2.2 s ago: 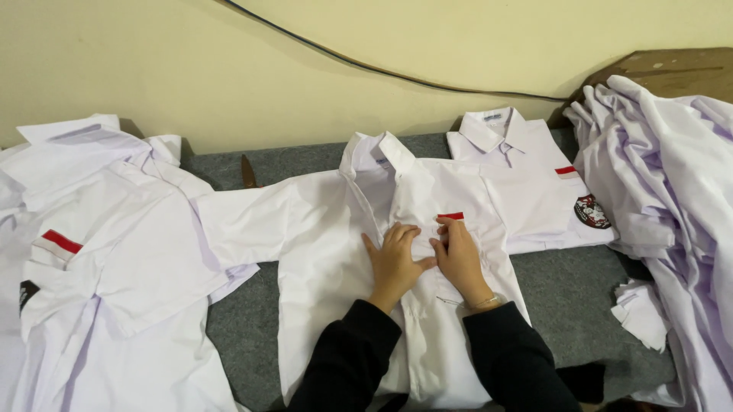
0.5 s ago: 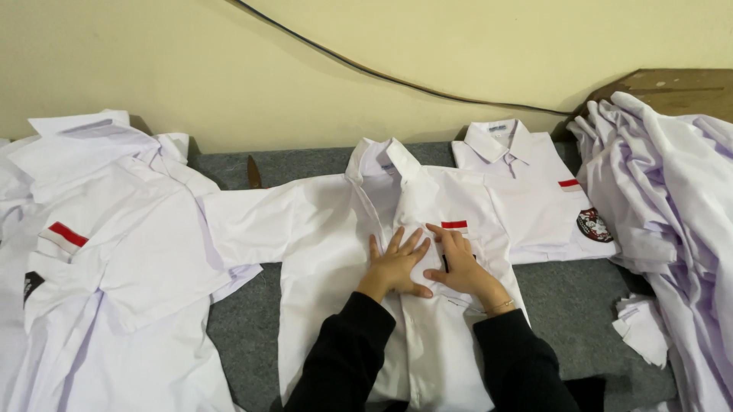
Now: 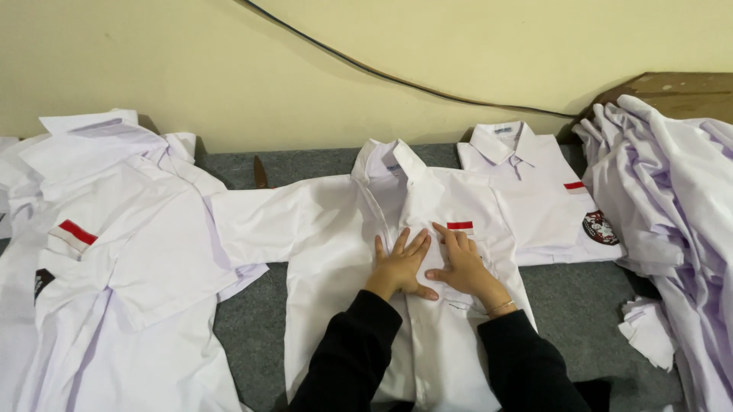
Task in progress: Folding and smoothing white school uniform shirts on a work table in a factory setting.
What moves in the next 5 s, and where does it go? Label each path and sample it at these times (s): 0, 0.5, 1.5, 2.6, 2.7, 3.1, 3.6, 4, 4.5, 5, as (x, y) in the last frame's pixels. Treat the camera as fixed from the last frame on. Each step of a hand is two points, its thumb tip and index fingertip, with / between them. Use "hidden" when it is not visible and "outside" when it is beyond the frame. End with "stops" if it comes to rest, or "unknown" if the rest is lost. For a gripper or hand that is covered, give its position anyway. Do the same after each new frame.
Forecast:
left hand: (441, 300)/(427, 239) (440, 302)/(426, 238) (438, 302)/(426, 238) (443, 303)/(427, 238) (443, 304)/(427, 238) (445, 297)/(432, 247) (453, 305)/(445, 296) (446, 289)/(452, 266) (390, 344)/(390, 340) (407, 411)/(405, 405)
right hand: (423, 277)/(434, 226) (424, 279)/(433, 227) (424, 279)/(432, 229) (432, 280)/(433, 231) (431, 275)/(435, 227) (445, 264)/(447, 228) (449, 252)/(448, 236) (449, 253)/(448, 236) (472, 249)/(456, 238) (427, 376)/(439, 373)

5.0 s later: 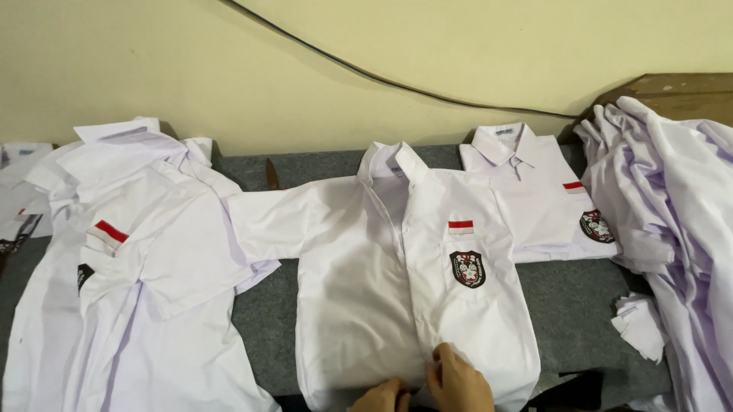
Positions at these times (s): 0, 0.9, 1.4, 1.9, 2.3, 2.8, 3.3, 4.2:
white uniform shirt with flag patch and badge: (404, 277) (424, 276) (411, 274) (407, 274) (406, 275) (410, 279) (414, 276) (416, 274)
left hand: (409, 397)/(407, 391) (390, 350)/(389, 353) (226, 357)/(218, 342) (229, 378)/(241, 339) (343, 326)/(345, 307) (460, 285)/(456, 290) (478, 254)/(474, 249) (421, 202)/(422, 198)
right hand: (427, 365)/(439, 361) (596, 340)/(586, 338) (586, 336)/(586, 331) (554, 323)/(559, 302) (464, 251)/(466, 236) (499, 247)/(496, 235) (501, 245)/(501, 235) (509, 242)/(503, 235)

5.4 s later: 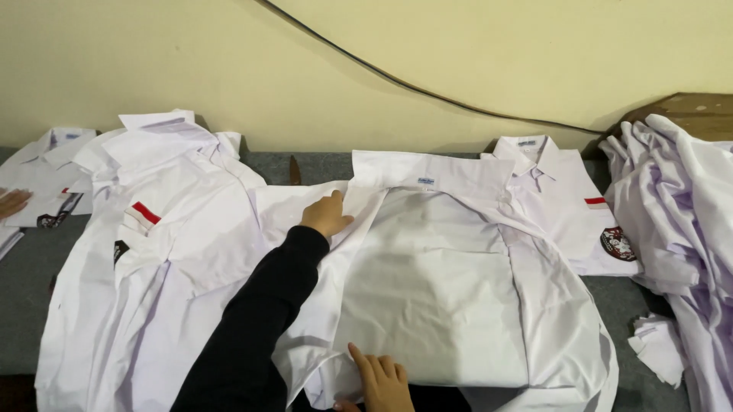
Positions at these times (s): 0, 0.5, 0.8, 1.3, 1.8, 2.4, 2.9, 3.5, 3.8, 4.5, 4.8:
white uniform shirt with flag patch and badge: (433, 280) (437, 278) (437, 277) (431, 280) (430, 281) (425, 274) (430, 265) (426, 272) (428, 278) stops
left hand: (353, 217)/(340, 202) (333, 171)/(331, 178) (335, 174)/(331, 179) (329, 256)/(315, 231) (337, 271)/(344, 255) (345, 270)/(347, 253) (339, 268)/(345, 255) (333, 258)/(344, 255) (328, 258)/(341, 258) (328, 272)/(325, 255) (323, 283)/(299, 261)

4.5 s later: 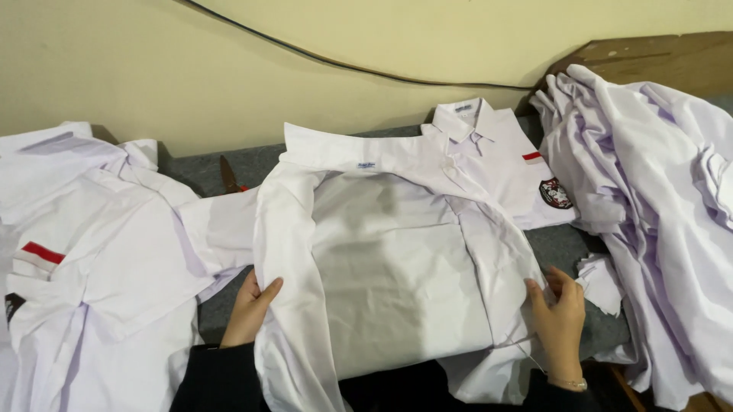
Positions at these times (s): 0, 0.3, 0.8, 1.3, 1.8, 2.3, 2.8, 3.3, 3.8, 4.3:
left hand: (279, 279)/(274, 261) (274, 293)/(243, 276) (455, 305)/(458, 299) (486, 271)/(481, 266) (484, 255)/(480, 255) (506, 283)/(493, 271) (493, 266)/(489, 266) (482, 254)/(480, 255) (488, 256)/(483, 254) (488, 272)/(484, 269)
right hand: (529, 283)/(551, 270) (541, 288)/(546, 284) (560, 258)/(558, 256) (560, 255)/(561, 254) (567, 257)/(566, 256) (565, 257)/(564, 256) (566, 258)/(566, 256) (567, 255)/(567, 254) (514, 272)/(520, 264) (512, 268)/(517, 266)

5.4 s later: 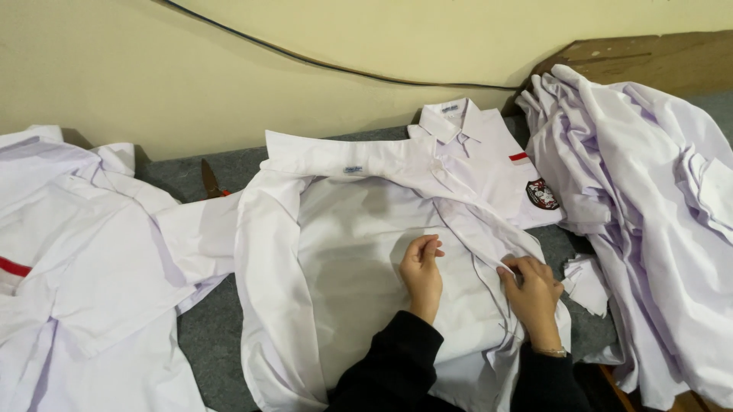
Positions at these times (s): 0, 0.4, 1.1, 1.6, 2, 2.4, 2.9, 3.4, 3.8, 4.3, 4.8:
left hand: (432, 242)/(435, 239) (287, 200)/(282, 199) (190, 148)/(180, 117) (205, 161)/(193, 129) (280, 278)/(291, 251) (400, 358)/(398, 320) (402, 350)/(407, 328) (368, 334)/(370, 313) (288, 284)/(299, 253) (215, 285)/(224, 244) (239, 306)/(216, 254)
right hand: (500, 270)/(506, 269) (505, 270)/(510, 265) (508, 271)/(514, 266) (506, 272)/(509, 266) (540, 279)/(548, 270) (517, 287)/(541, 270) (476, 192)/(487, 188) (490, 187)/(503, 170) (362, 319)/(348, 286) stops

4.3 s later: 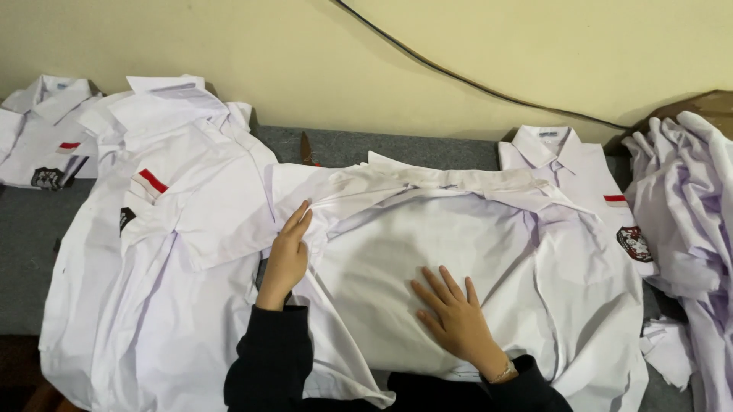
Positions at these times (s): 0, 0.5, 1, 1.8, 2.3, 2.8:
white uniform shirt with flag patch and badge: (449, 278) (451, 276) (452, 277) (447, 280) (442, 283) (440, 292)
left hand: (296, 244)/(312, 209) (312, 268)/(305, 216) (343, 304)/(317, 266) (300, 333)/(304, 288) (295, 322)/(278, 303) (356, 336)/(352, 321)
right hand: (418, 312)/(411, 280) (419, 313)/(412, 281) (419, 312)/(413, 281) (629, 337)/(646, 325) (621, 338)/(635, 336) (546, 333)/(559, 327)

